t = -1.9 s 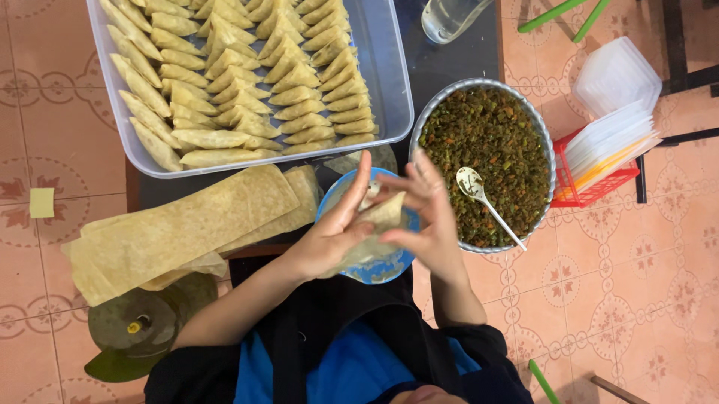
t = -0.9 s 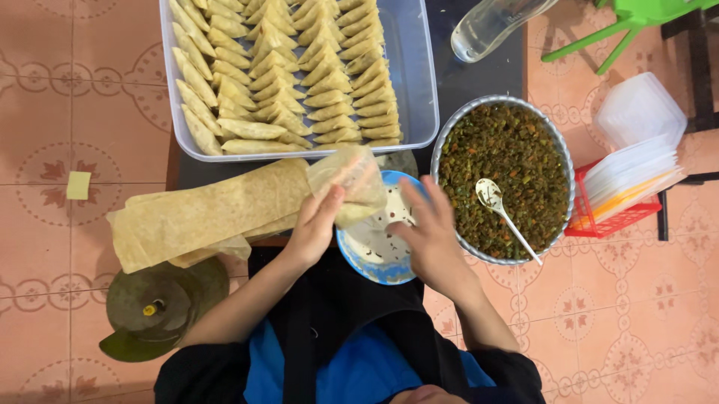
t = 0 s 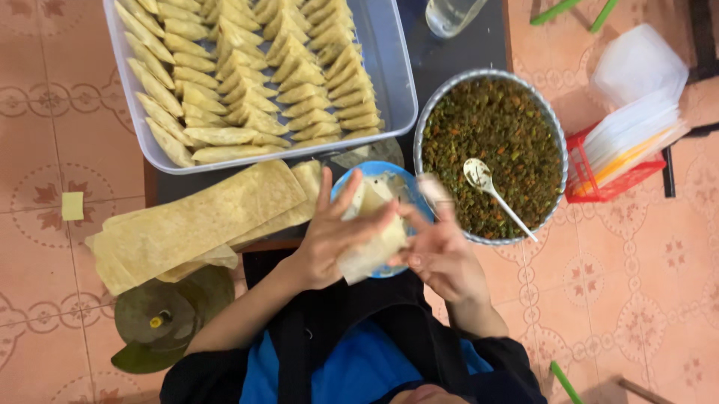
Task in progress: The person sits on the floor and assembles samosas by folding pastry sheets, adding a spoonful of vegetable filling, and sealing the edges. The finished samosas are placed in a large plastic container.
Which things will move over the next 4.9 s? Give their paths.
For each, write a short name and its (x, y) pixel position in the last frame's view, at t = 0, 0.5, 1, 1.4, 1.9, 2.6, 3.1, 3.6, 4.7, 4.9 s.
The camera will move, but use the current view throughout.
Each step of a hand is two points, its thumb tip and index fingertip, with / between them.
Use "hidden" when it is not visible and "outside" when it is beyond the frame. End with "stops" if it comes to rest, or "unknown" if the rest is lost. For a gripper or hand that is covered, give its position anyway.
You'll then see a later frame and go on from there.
folded triangular samosa: (376, 238) (369, 234) (358, 231) (351, 220) (357, 232) (233, 96) (205, 112) (219, 118) stops
thin pastry sheet: (193, 224) (193, 224) (193, 224) (193, 224) (193, 224) (193, 224) (213, 214) (188, 219) (220, 203) (274, 169)
left hand: (367, 243)/(391, 216) (343, 214)/(349, 225) (363, 237)/(366, 206) (360, 229)/(354, 179) (356, 230)/(333, 164) (102, 265)/(88, 242) (156, 250)/(129, 242) (188, 235)/(188, 237) (153, 248)/(125, 218) (258, 222)/(218, 184)
right hand: (408, 251)/(422, 183) (393, 236)/(430, 194) (389, 191)/(367, 186) (373, 216)/(388, 194) (378, 213)/(386, 181) (265, 108)/(236, 86) (230, 114)/(200, 73) (214, 218)/(198, 166) (244, 188)/(236, 149) (317, 141)/(316, 108)

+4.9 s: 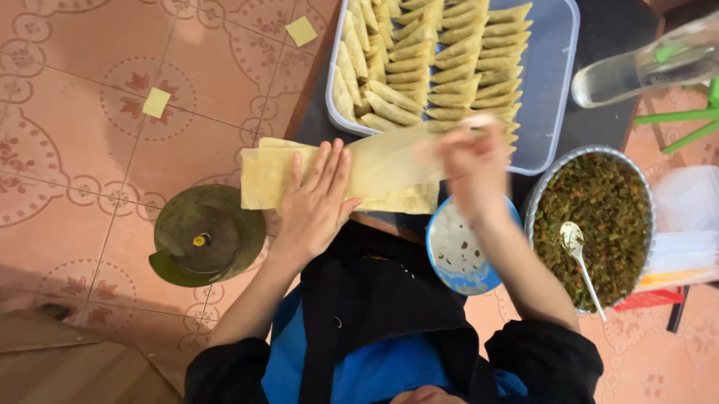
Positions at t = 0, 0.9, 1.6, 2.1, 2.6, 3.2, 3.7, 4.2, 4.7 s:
thin pastry sheet: (388, 159) (435, 179) (415, 183) (499, 164) (424, 248) (456, 239) (478, 233) (482, 266) (469, 234)
left hand: (359, 200)/(347, 152) (384, 199)/(386, 170) (365, 180)/(369, 149) (365, 179)/(370, 153) (423, 179)/(444, 188) (433, 248)/(460, 239) (450, 239)/(466, 218) (468, 230)/(490, 196) (471, 219)/(497, 211)
right hand: (448, 153)/(466, 126) (476, 163)/(498, 143) (448, 188)/(482, 171) (582, 161)/(628, 151) (452, 302)/(459, 277) (497, 227)/(535, 199) (498, 229)/(540, 187) (487, 259)/(548, 227) (483, 233)/(529, 214)

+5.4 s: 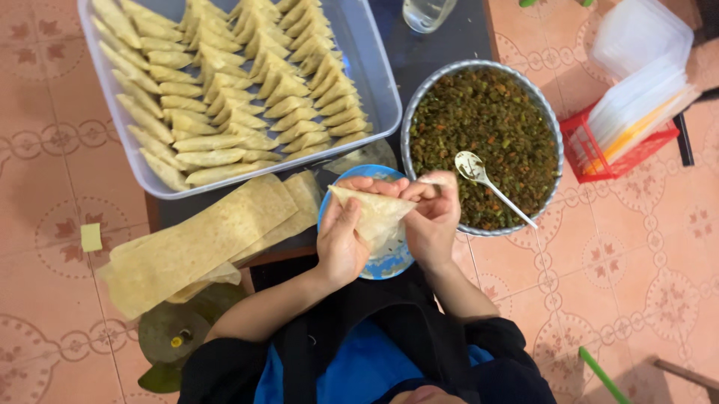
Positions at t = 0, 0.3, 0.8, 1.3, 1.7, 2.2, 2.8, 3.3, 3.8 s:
thin pastry sheet: (376, 215) (412, 246) (396, 227) (379, 189) (378, 186) (429, 192) (449, 191) (459, 197) (451, 205)
white plastic spoon: (489, 184) (489, 184) (480, 187) (475, 163) (475, 177) (500, 184) (481, 195) (495, 174) (495, 174)
left hand: (356, 201)/(370, 183) (389, 267)/(410, 223) (370, 247)/(383, 204) (352, 200)/(358, 169) (365, 193)/(366, 157) (420, 192)/(421, 169) (429, 193)/(435, 166) (430, 209)/(439, 179) (426, 223)/(434, 192)
right hand: (403, 209)/(432, 181) (432, 230)/(450, 186) (499, 202)/(506, 182) (495, 170)/(498, 151) (489, 183)/(497, 166) (522, 200)/(543, 185) (504, 224)/(519, 232) (463, 236)/(487, 206) (459, 254)/(474, 203)

